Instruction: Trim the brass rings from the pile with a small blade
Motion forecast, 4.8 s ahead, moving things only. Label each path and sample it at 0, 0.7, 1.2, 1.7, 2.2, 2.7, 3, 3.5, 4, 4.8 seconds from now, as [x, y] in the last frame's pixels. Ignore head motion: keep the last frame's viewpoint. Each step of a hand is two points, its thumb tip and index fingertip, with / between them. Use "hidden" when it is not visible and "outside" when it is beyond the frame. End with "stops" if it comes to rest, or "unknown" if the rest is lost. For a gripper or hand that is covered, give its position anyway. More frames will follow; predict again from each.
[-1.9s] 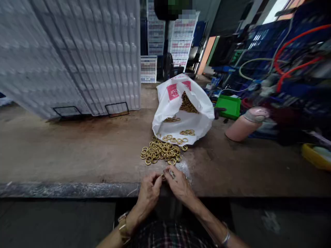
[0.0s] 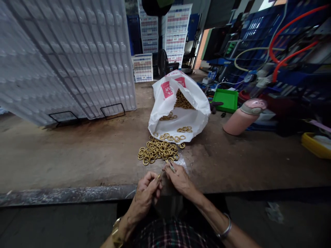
small blade with white handle: [171, 167] [167, 171] [160, 180] [159, 171] [160, 174] [161, 172] [161, 172] [148, 161] [153, 159] [165, 162]
brass ring: [159, 178] [157, 176] [155, 176] [152, 183] [149, 180] [151, 180] [151, 179] [138, 190] [136, 186] hidden
brass ring: hidden hidden hidden hidden hidden hidden hidden hidden [151, 163] [157, 166]
left hand: [160, 178]/[160, 185] [156, 176]/[157, 182] [155, 175]/[155, 184] [151, 184]/[151, 193] [148, 180]/[150, 186] [150, 180]/[151, 186] [149, 180]/[151, 185] [139, 176]/[140, 181] [138, 173]/[140, 176] [158, 165]/[158, 169]
right hand: [166, 166]/[166, 173] [159, 169]/[161, 180] [164, 184]/[157, 180] [167, 173]/[162, 171] [150, 174]/[151, 184] [153, 173]/[156, 183] [153, 174]/[157, 184] [152, 163]/[147, 154] [155, 161]/[149, 157] [157, 160]/[161, 168]

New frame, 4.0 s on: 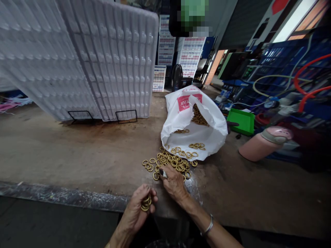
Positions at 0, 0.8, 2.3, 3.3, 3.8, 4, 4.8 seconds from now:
small blade with white handle: [163, 173] [178, 180] [159, 171] [167, 167] [173, 172] [174, 174] [173, 176]
brass ring: [161, 176] [170, 183] [152, 202] hidden hidden hidden hidden
brass ring: hidden hidden hidden [163, 169] [164, 180] stops
left hand: [151, 187]/[151, 191] [172, 182]/[171, 186] [157, 185]/[157, 192] [161, 174]/[158, 174] [165, 178]/[167, 173] [166, 181]/[168, 179] [167, 183]/[166, 187]
right hand: [165, 175]/[159, 170] [171, 176]/[174, 186] [165, 175]/[159, 166] [166, 167]/[165, 172] [166, 181]/[171, 184] [167, 185]/[170, 185] [164, 174]/[168, 183]

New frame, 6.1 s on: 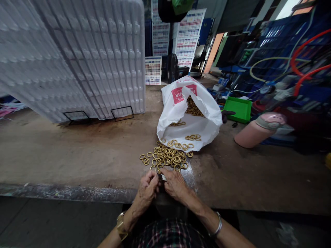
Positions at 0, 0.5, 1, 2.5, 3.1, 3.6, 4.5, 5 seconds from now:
small blade with white handle: [162, 178] [160, 175] [150, 174] [172, 175] [174, 176] [167, 185] [177, 170] [179, 171]
brass ring: [159, 175] [160, 194] [136, 190] hidden hidden hidden hidden hidden
brass ring: hidden hidden [154, 167] [164, 183] [165, 182] [165, 184] hidden hidden
left hand: [160, 174]/[157, 181] [158, 193]/[158, 202] [137, 181]/[140, 179] [166, 180]/[166, 184] [166, 182]/[166, 189] [164, 181]/[164, 188] [175, 224]/[170, 228] unknown
right hand: [167, 182]/[161, 177] [166, 181]/[160, 175] [159, 172]/[154, 171] [166, 175]/[167, 182] [167, 175]/[169, 187] [171, 189]/[164, 183] [181, 172]/[178, 161] [185, 177]/[179, 167]

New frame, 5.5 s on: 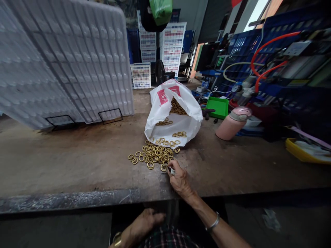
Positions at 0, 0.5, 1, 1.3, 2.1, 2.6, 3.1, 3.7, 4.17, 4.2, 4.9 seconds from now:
small blade with white handle: [171, 170] [170, 178] [166, 175] [167, 174] [159, 184] [150, 171] [156, 168] [160, 170] [161, 170] [161, 170] [152, 181]
brass ring: [170, 167] [160, 178] [159, 177] [158, 178] [155, 182] [146, 186] [137, 190] hidden hidden hidden hidden
brass ring: [164, 167] [164, 167] [164, 167] [164, 167] [164, 167] [159, 168] [154, 169] [152, 179] [152, 177] [152, 177] [147, 180]
right hand: [170, 171]/[167, 167] [163, 175]/[163, 177] [159, 174]/[160, 178] [160, 172]/[160, 177] [165, 188]/[158, 183] [157, 174]/[152, 167] [157, 171]/[152, 167] [152, 171]/[155, 177] [154, 170]/[155, 175] [154, 170]/[155, 175] [158, 182]/[153, 177]

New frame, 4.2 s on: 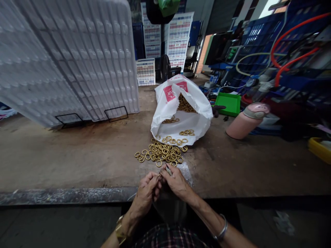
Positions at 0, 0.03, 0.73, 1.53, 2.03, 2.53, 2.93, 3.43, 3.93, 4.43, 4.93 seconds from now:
small blade with white handle: [169, 169] [169, 169] [160, 179] [157, 167] [169, 167] [168, 169] [167, 171] [166, 170] [165, 177] [160, 179] [162, 175]
brass ring: [160, 176] [160, 176] [155, 179] [145, 186] hidden hidden hidden hidden hidden hidden hidden
brass ring: [159, 163] [159, 163] [159, 163] [162, 160] [162, 174] [159, 178] [160, 177] [157, 176] [156, 176] [155, 177] [163, 185]
left hand: [158, 175]/[159, 182] [158, 175]/[159, 182] [157, 179]/[157, 188] [147, 177]/[146, 177] [160, 181]/[159, 174] [161, 177]/[162, 179] [162, 177]/[162, 183] [158, 176]/[159, 183] [156, 175]/[156, 181] [156, 174]/[156, 182] [160, 185]/[160, 194]
right hand: [161, 169]/[162, 174] [162, 169]/[162, 174] [166, 181]/[160, 176] [160, 171]/[160, 161] [162, 170]/[162, 171] unknown

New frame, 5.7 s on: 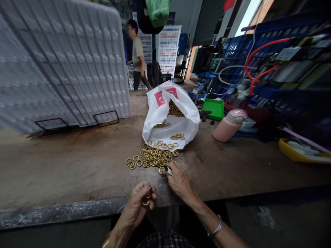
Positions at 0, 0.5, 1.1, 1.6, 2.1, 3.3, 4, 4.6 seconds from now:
small blade with white handle: [169, 171] [167, 173] [164, 178] [164, 176] [166, 176] [161, 178] [162, 173] [160, 182]
brass ring: [162, 171] [158, 181] [157, 185] [158, 184] [158, 184] [153, 203] [147, 205] hidden
brass ring: hidden hidden [161, 171] [161, 171] [161, 171] [161, 171] [166, 168] [152, 184]
left hand: [151, 184]/[151, 189] [156, 186]/[161, 180] [161, 184]/[158, 192] [159, 181]/[158, 189] [159, 182]/[159, 190] [151, 204]/[153, 215] [148, 192]/[148, 194] [152, 183]/[153, 189]
right hand: [170, 172]/[167, 171] [160, 179]/[159, 177] [158, 180]/[159, 185] [159, 179]/[160, 186] [160, 178]/[161, 186] [167, 182]/[160, 178] [164, 175]/[162, 170] [154, 181]/[154, 182]

